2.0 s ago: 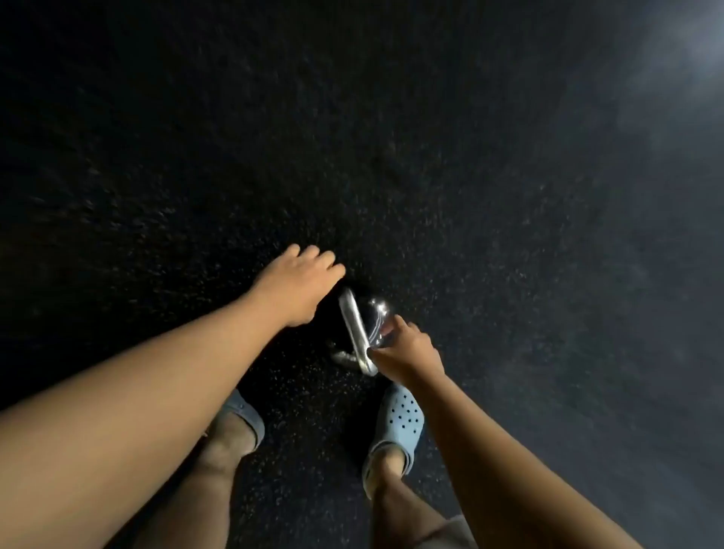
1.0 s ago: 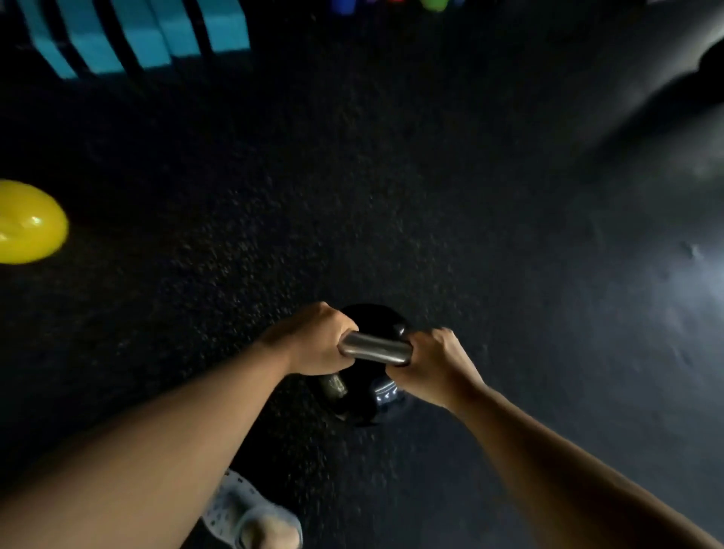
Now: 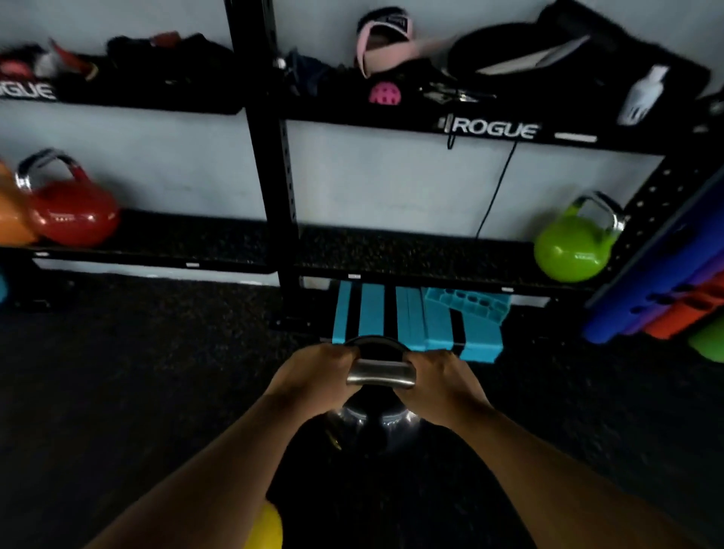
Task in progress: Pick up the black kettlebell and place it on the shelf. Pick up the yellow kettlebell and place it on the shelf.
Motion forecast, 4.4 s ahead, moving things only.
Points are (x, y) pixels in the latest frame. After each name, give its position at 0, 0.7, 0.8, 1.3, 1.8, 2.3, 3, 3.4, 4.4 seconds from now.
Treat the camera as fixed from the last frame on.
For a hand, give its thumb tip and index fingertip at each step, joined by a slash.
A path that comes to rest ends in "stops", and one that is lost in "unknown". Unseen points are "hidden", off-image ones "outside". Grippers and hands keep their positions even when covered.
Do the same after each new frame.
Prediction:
black kettlebell: (374, 398) (364, 241) (365, 232) stops
yellow kettlebell: (265, 527) (265, 527) (265, 527) (265, 527) (265, 527) (265, 527) (240, 545) (238, 542) (158, 320)
left hand: (359, 376)/(356, 368) (353, 216)/(356, 200) (355, 209)/(360, 193) (354, 202)/(352, 197) (330, 218)/(327, 192) (179, 362)/(170, 346) outside outside (115, 288)/(105, 292)
right hand: (398, 381)/(401, 374) (374, 214)/(373, 205) (375, 209)/(375, 204) (378, 201)/(380, 196) (354, 199)/(348, 179) (227, 313)/(212, 305) (222, 512)/(210, 517) (227, 522)/(221, 510) (146, 283)/(158, 281)

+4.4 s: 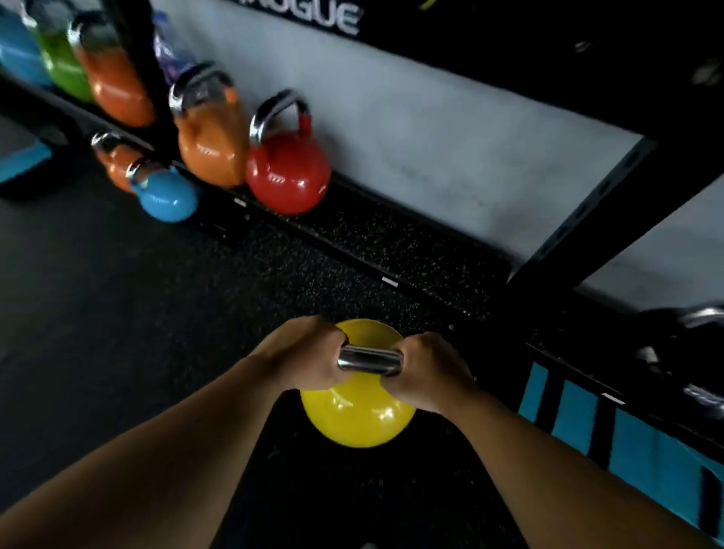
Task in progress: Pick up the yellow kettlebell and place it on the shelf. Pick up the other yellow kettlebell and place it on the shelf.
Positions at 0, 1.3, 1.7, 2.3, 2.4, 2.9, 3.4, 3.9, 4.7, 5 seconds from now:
yellow kettlebell: (360, 385) (453, 238) stops
yellow kettlebell: outside outside outside outside outside outside outside outside (83, 472) (209, 334)
left hand: (347, 368)/(328, 358) (459, 189)/(460, 182) (455, 194)/(464, 163) (192, 273)/(198, 261) (124, 310)/(135, 301) outside outside outside outside (130, 331)/(128, 329)
right hand: (388, 374)/(398, 367) (493, 201)/(499, 189) (490, 205)/(497, 178) (255, 237)/(249, 228) (197, 263)/(191, 257) outside outside outside (48, 481)/(63, 468) (187, 333)/(204, 323)

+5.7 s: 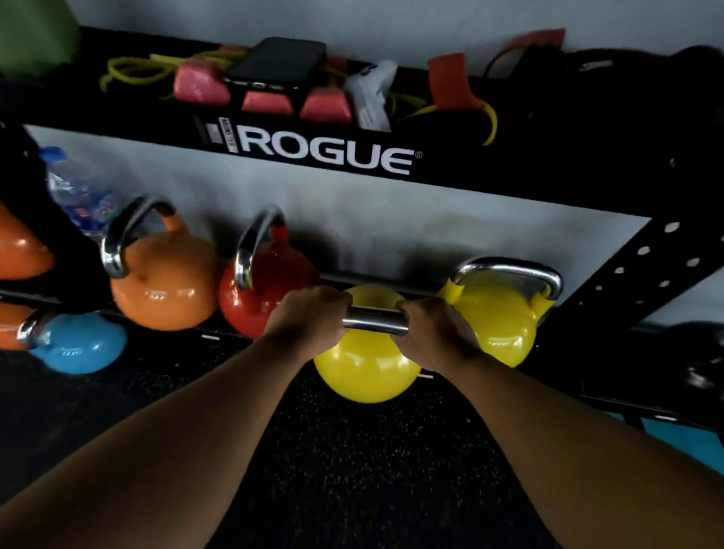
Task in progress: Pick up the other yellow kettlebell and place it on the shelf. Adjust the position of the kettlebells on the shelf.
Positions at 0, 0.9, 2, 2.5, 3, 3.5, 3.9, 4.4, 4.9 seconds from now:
black kettlebell: (692, 362) (692, 362) (692, 362) (692, 362) (707, 374) (691, 375) (690, 365) (684, 357) (699, 360)
yellow kettlebell: (368, 348) (369, 327) (341, 322) stops
left hand: (345, 316)/(343, 308) (352, 261)/(356, 257) (459, 315)/(476, 281) outside outside outside outside/(723, 276) outside outside
right hand: (395, 326)/(395, 314) (401, 275)/(396, 255) (541, 324)/(542, 308) outside outside outside outside outside outside

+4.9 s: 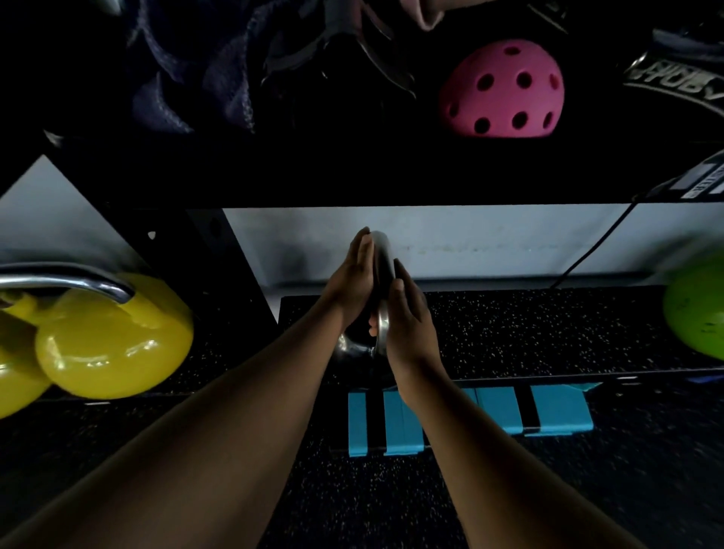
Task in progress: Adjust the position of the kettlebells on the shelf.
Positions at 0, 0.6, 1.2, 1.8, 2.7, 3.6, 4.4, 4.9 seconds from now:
black kettlebell: (364, 328) (386, 321) stops
yellow kettlebell: (113, 334) (113, 334) (113, 334) (105, 340) (102, 348) (105, 347) (91, 345) (79, 333)
left hand: (365, 238)/(364, 223) (348, 286)/(349, 264) (7, 394)/(36, 367) outside (15, 264)/(66, 249) (59, 255)/(93, 244) (58, 256)/(98, 245) outside
right hand: (397, 281)/(394, 260) (400, 280)/(403, 258) (90, 349)/(103, 334) (23, 289)/(75, 271) (50, 289)/(31, 287) (40, 286)/(73, 266) (31, 287)/(62, 264) outside

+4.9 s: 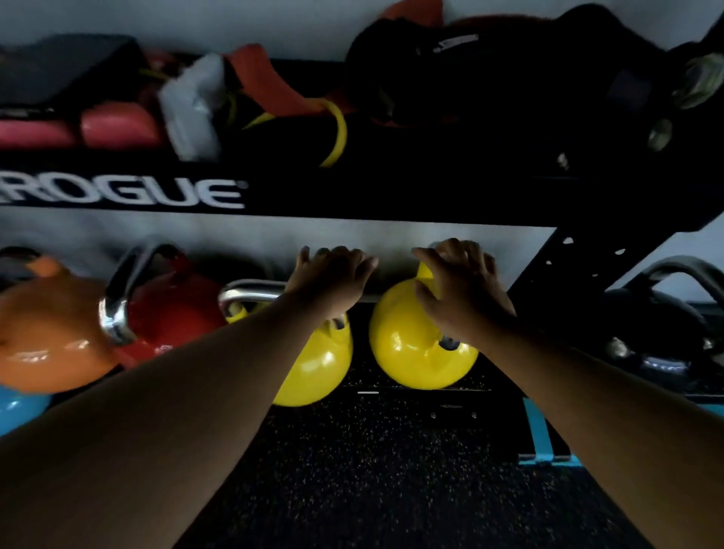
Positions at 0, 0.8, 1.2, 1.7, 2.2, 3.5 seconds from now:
yellow kettlebell: (308, 357) (281, 348) (280, 334) (285, 335) stops
left hand: (361, 263)/(361, 255) (258, 276)/(225, 263) (268, 255)/(270, 246) (293, 249)/(299, 240) stops
right hand: (412, 282)/(415, 253) (267, 284)/(296, 296) (286, 277)/(296, 282) (299, 278)/(304, 260) stops

